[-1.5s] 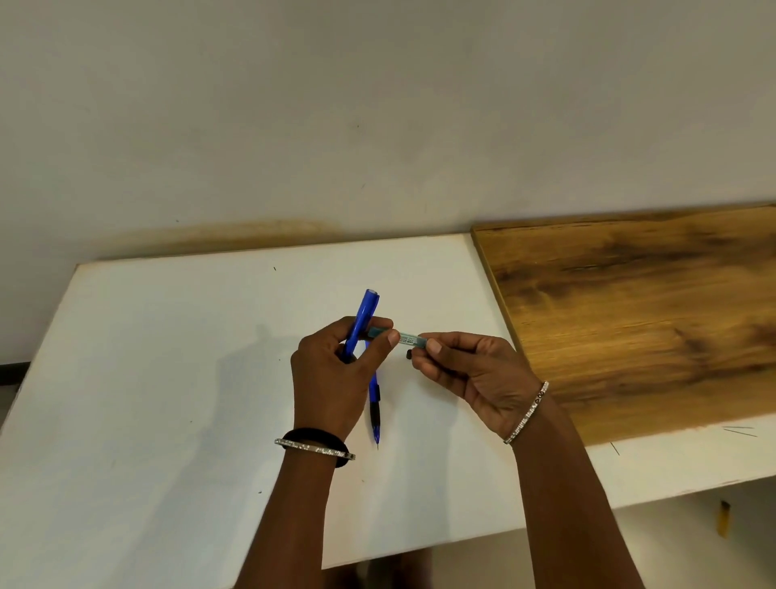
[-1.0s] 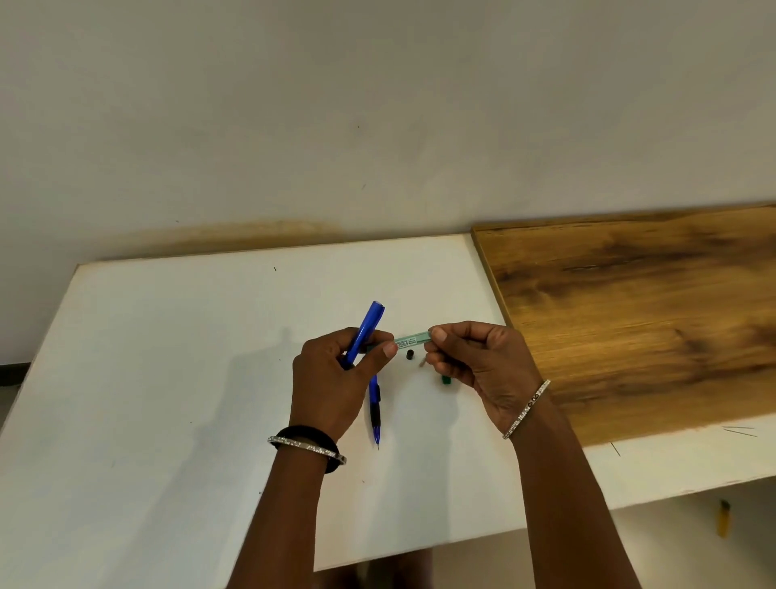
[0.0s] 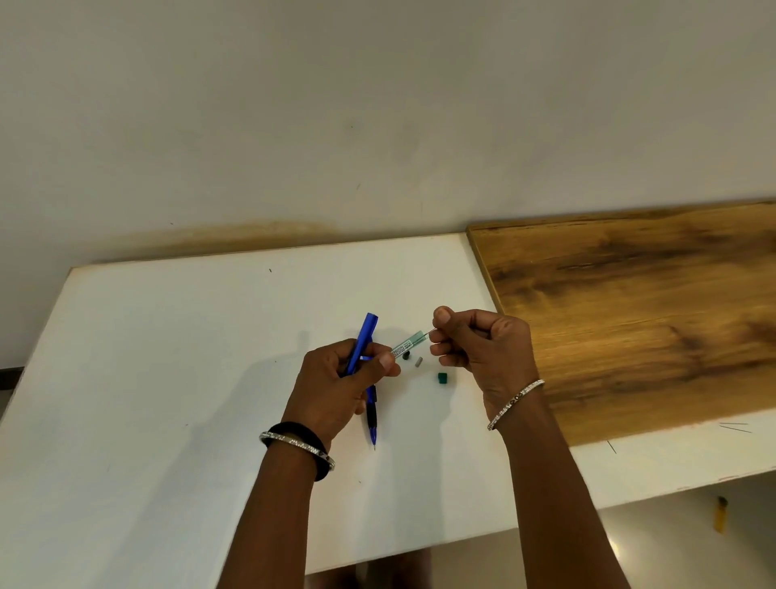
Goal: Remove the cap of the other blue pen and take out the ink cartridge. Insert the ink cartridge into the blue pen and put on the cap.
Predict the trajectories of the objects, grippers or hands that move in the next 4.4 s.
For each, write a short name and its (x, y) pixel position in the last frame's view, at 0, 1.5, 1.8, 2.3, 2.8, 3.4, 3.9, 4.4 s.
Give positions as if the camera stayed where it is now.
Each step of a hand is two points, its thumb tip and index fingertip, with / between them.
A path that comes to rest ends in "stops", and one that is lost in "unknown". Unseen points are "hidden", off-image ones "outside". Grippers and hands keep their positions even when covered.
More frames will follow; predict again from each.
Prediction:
blue mechanical pencil with black grip: (353, 362) (373, 362) (376, 360) (380, 365) (381, 365) (367, 357) stops
translucent green lead case: (405, 346) (450, 399) stops
thin pencil lead: (428, 333) hidden (452, 363) (437, 325) (428, 328) hidden hidden hidden
small white eraser plug: (418, 362) (418, 362) (418, 362) (418, 362) (418, 362) (418, 361) (416, 359) (408, 326)
left hand: (387, 351)/(389, 353) (401, 339)/(401, 360) (398, 337)/(405, 347) (407, 352)/(409, 350) (410, 353)/(411, 351) (393, 341)/(395, 344) stops
right hand: (438, 311)/(435, 321) (444, 346)/(451, 372) (457, 325)/(460, 347) (467, 287)/(461, 303) (445, 292)/(444, 309) (420, 350)/(427, 345) (414, 354)/(424, 351) (413, 323)/(413, 319)

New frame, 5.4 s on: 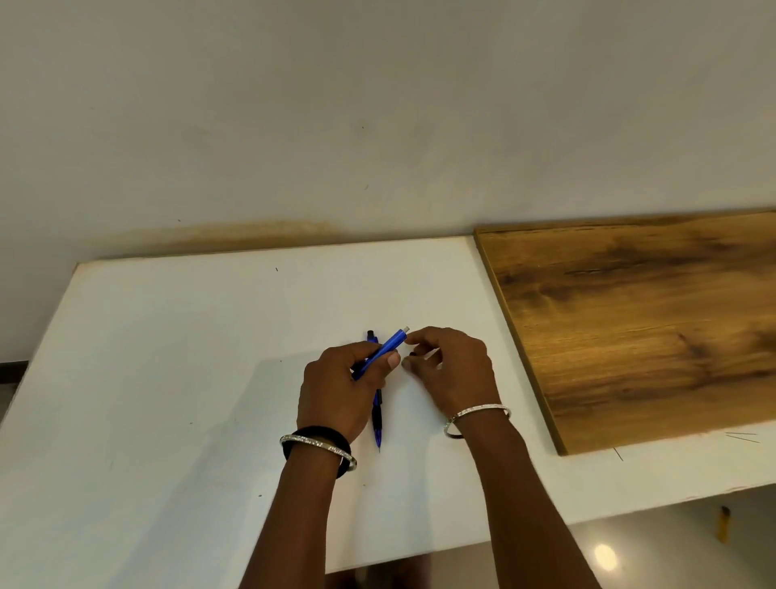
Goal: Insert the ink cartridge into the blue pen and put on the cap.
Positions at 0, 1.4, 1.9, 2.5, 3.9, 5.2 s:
blue mechanical pencil with black grip: (370, 361) (377, 358) (483, 354) (487, 356) (493, 354) (505, 350)
small black pencil cap: (412, 355) (410, 323) (530, 316) (550, 329) (553, 332) (573, 336)
left hand: (392, 347)/(387, 346) (403, 345)/(409, 356) (412, 372)/(426, 372) (426, 380)/(436, 374) (422, 376)/(435, 372) (416, 368)/(429, 367)
right hand: (405, 354)/(407, 337) (399, 324)/(389, 332) (540, 314)/(508, 332) (532, 310)/(524, 347) (551, 309)/(527, 345) (580, 313)/(545, 345)

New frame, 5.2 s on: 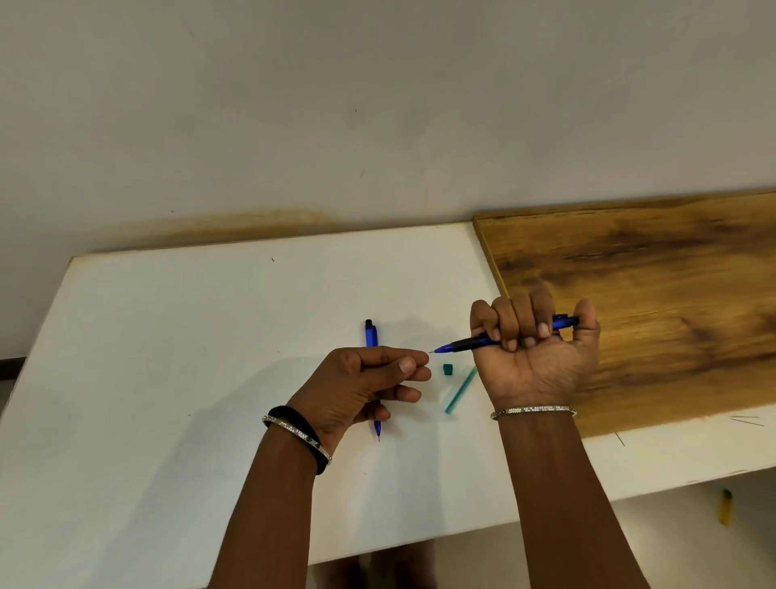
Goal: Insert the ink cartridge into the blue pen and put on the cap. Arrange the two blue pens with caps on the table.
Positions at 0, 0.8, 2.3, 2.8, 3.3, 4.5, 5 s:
blue mechanical pencil with black grip: (504, 336) (421, 341) (395, 377) (398, 376) (392, 373) (395, 334) (395, 334)
translucent green lead case: (461, 390) (461, 390) hidden hidden hidden (474, 403) (502, 366)
small green case cap: (447, 369) hidden hidden hidden hidden (449, 369) (448, 353)
small black pencil cap: (574, 321) (416, 279) (386, 323) (389, 323) stops
left hand: (413, 356)/(427, 355) (363, 349)/(358, 358) (378, 359)/(366, 370) (377, 354)/(365, 367) (375, 354)/(364, 363) (446, 354)/(446, 334) (457, 350)/(456, 349)
right hand: (581, 297)/(545, 330) (403, 314)/(413, 327) (386, 350)/(396, 349) (399, 342)/(408, 347) (399, 338)/(400, 344) (453, 377)/(481, 387) (463, 352)/(473, 350)

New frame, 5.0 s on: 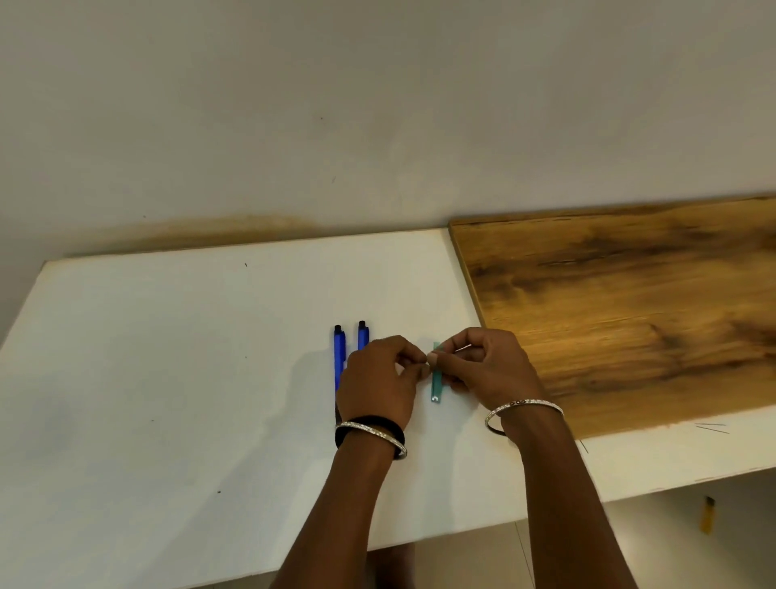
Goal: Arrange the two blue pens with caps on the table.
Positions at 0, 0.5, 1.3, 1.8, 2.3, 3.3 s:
blue mechanical pencil with black grip: (363, 339) (363, 339) (363, 339) (363, 339) (362, 378) (363, 379)
translucent green lead case: (436, 374) (423, 349) (406, 369) (408, 369) hidden hidden
small green case cap: (411, 359) (409, 342) (385, 349) (397, 343) hidden hidden
left hand: (423, 356)/(422, 355) (398, 333)/(402, 324) (378, 335)/(382, 330) (322, 339)/(324, 326) (322, 343)/(319, 336) (325, 342)/(321, 337)
right hand: (428, 358)/(439, 356) (415, 348)/(413, 340) (385, 356)/(388, 346) (393, 347)/(411, 350) (350, 357)/(373, 347) (348, 355)/(372, 348)

